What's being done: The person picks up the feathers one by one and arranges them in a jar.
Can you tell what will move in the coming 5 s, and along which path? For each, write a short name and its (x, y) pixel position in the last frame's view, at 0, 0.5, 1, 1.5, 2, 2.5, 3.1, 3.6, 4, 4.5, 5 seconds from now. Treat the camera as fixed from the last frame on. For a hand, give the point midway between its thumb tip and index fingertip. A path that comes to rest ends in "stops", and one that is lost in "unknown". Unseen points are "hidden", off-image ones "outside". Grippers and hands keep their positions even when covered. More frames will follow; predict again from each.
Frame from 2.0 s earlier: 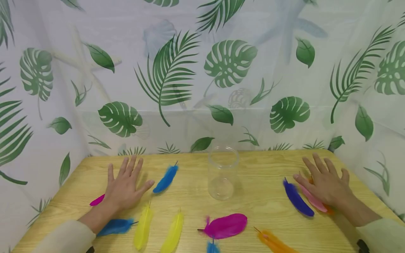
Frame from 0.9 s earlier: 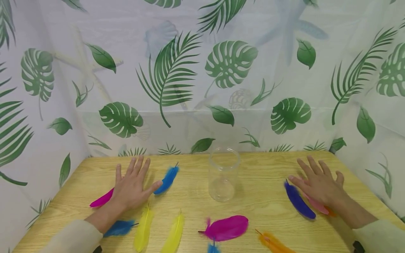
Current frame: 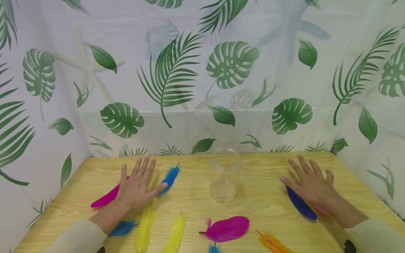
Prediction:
right hand: (284, 164) (279, 164) (273, 165) (268, 166) unknown

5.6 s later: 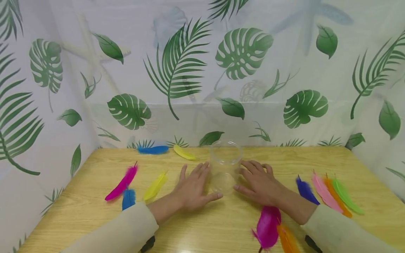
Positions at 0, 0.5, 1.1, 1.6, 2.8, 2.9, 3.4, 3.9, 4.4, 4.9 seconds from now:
clear plastic jar: (225, 168) (221, 172) (216, 176) stops
right hand: (239, 175) (236, 178) (233, 184) (232, 180) (233, 180) (233, 179) (234, 176) (241, 175) (249, 173) (256, 172)

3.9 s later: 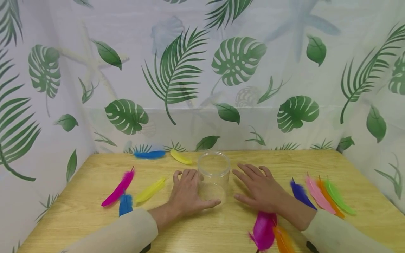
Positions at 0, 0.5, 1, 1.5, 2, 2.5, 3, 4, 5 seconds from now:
dark blue feather: (302, 195) (302, 195) (302, 195) (302, 195) (302, 195) (302, 195) (296, 186) (301, 190) (287, 182)
right hand: (237, 178) (245, 175) (252, 174) (266, 174) (283, 174) (291, 180) (293, 183) (293, 178) (288, 170)

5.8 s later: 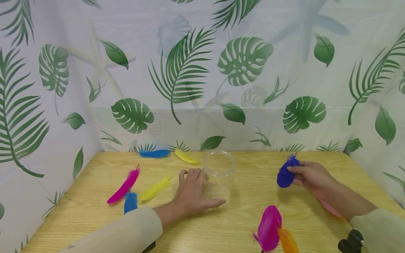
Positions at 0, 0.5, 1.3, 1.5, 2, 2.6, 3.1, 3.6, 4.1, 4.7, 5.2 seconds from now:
dark blue feather: (287, 172) (281, 171) (272, 168) (268, 166) (258, 157) (246, 146) (233, 145) (222, 165) (216, 183) stops
right hand: (289, 162) (282, 160) (274, 159) (270, 156) unknown

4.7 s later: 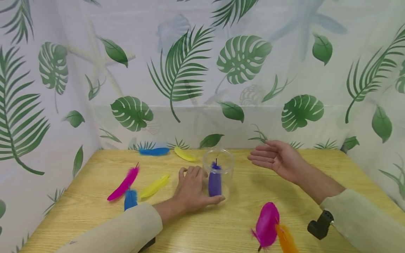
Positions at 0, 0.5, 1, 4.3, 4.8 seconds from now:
right hand: (261, 142) (279, 151) (293, 155) unknown

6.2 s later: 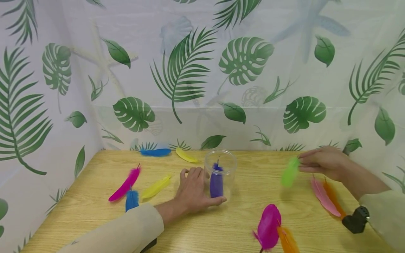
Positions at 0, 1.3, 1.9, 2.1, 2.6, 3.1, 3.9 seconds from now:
light green feather: (290, 172) (259, 153) (236, 146) (230, 145) (225, 153) (216, 184) (216, 184)
right hand: (296, 157) (269, 139) (247, 133) (244, 132) (239, 134) (245, 134) (269, 142)

